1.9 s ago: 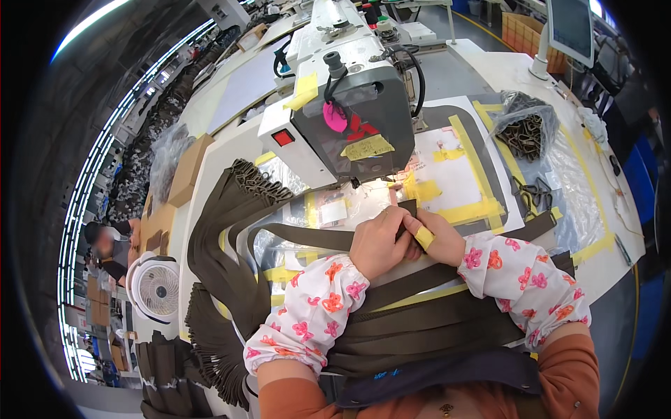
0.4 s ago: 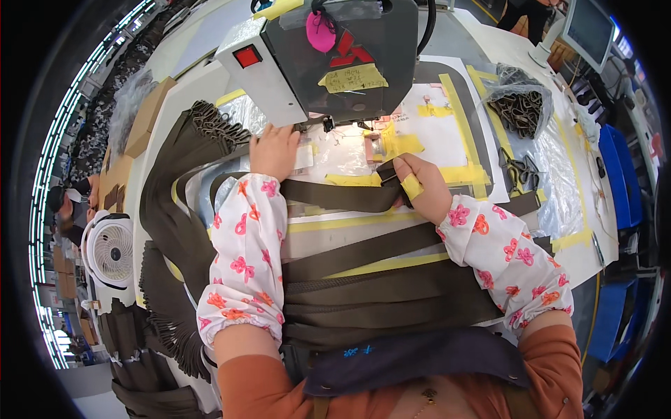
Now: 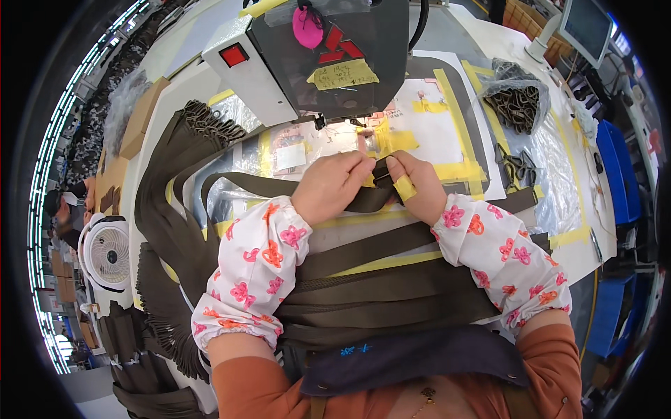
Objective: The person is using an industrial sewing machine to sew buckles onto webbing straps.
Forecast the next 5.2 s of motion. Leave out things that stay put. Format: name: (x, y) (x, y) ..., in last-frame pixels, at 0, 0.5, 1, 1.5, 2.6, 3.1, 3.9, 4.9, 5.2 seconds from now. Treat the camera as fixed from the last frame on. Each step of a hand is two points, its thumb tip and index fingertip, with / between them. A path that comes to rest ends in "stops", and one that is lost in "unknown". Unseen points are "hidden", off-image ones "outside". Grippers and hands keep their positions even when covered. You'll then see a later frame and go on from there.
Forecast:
olive webbing strap: (252, 183) (248, 188) (247, 185) (273, 171) (261, 172) (259, 175) (245, 164) stops
metal snap hook buckle: (392, 189) (389, 200) (388, 196) (404, 178) (399, 141) (384, 145) (373, 140) (374, 138) (364, 137)
left hand: (360, 163)/(358, 159) (366, 170)/(361, 175) (366, 171)/(362, 168) (372, 175)/(370, 160) (362, 164)/(369, 151) (365, 163)/(372, 152) (350, 157)/(361, 144) (350, 152)/(359, 144) (339, 152)/(351, 144)
right hand: (387, 160)/(386, 167) (381, 169)/(381, 176) (380, 167)/(380, 177) (388, 139)/(377, 150) (385, 152)/(382, 129) (383, 158)/(377, 135) (390, 156)/(378, 143) (389, 155)/(382, 148) (384, 154)/(375, 148)

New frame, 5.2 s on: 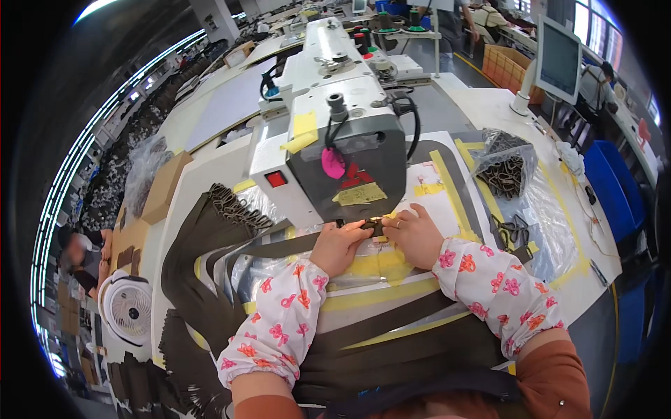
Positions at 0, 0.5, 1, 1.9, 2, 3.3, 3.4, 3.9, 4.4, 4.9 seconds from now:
olive webbing strap: (273, 249) (252, 252) (273, 247) (291, 249) (293, 248) (302, 253) (291, 249) (264, 229) (245, 235) (245, 235)
olive webbing strap: (377, 325) (377, 325) (377, 325) (377, 325) (377, 325) (377, 325) (377, 325) (377, 325) (369, 324) (330, 300)
olive webbing strap: (231, 248) (231, 248) (231, 248) hidden hidden (258, 234) (243, 231) (231, 210) stops
metal snap hook buckle: (382, 225) (384, 223) (379, 225) (382, 228) (381, 226) (385, 233) (365, 240) (313, 233) (335, 220) (335, 220)
left hand: (360, 240)/(371, 232) (365, 231)/(372, 223) (359, 237)/(366, 231) (361, 242)/(366, 239) (360, 240)/(366, 237) (252, 241)/(254, 236) (234, 237)/(236, 230) (248, 236)/(243, 210) (342, 319)/(340, 300) (301, 296)/(293, 300)
right hand: (400, 240)/(391, 235) (409, 231)/(394, 223) (397, 238)/(385, 227) (395, 243)/(383, 237) (396, 242)/(384, 236) (391, 239)/(385, 231) (373, 252)/(368, 245) (321, 260)/(318, 250) (393, 321)/(392, 298) (395, 308)/(407, 295)

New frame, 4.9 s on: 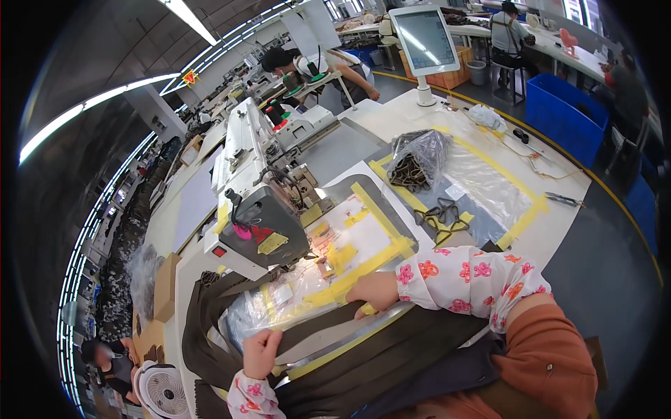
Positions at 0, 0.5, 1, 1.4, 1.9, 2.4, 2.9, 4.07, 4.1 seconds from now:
olive webbing strap: (304, 330) (259, 311) (259, 298) (251, 301) (244, 297) (247, 299) (248, 298) (262, 297) (262, 296)
metal snap hook buckle: hidden hidden hidden (416, 212) (340, 277) (328, 285) (340, 283) (365, 295) (365, 295)
left hand: (281, 333)/(278, 339) (353, 320)/(341, 295) (341, 301)/(337, 304) (342, 299)/(339, 303) (323, 282)/(323, 283) (329, 288)/(333, 284) (341, 292)/(331, 292) (335, 294)/(337, 277) (334, 294)/(336, 276)
right hand: (356, 319)/(364, 306) (338, 319)/(341, 319) (425, 212)/(426, 205) (424, 215)/(422, 208) (342, 281)/(339, 275) (340, 290)/(339, 285) (337, 289)/(344, 295) (343, 276)/(344, 289) (342, 274)/(343, 288)

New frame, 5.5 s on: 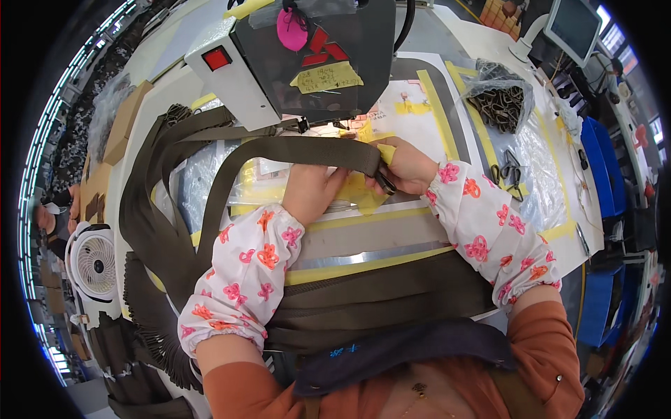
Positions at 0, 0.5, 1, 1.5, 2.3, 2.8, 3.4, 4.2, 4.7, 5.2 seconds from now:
olive webbing strap: (252, 149) (251, 145) (265, 142) (252, 141) (243, 141) (237, 139) (234, 143) (232, 138) (214, 148) (212, 151)
metal snap hook buckle: (386, 183) (371, 147) (381, 137) (363, 148) (361, 143) (358, 140) (355, 141) (350, 130) (358, 127) (359, 134)
left hand: (346, 172)/(347, 155) (339, 157)/(344, 145) (338, 166)/(348, 149) (349, 159)/(356, 146) (332, 160)/(344, 148) (338, 157)/(347, 147) (334, 154)/(340, 144) (331, 138)/(338, 133) (339, 145)/(345, 137) (344, 160)/(347, 152)
right hand: (370, 145)/(356, 155) (362, 156)/(360, 133) (367, 150)/(366, 128) (364, 155)/(360, 140) (374, 157)/(361, 144) (375, 158)/(366, 148) (373, 155)/(363, 148) (378, 143)/(363, 132) (382, 150)/(365, 135) (379, 155)/(367, 141)

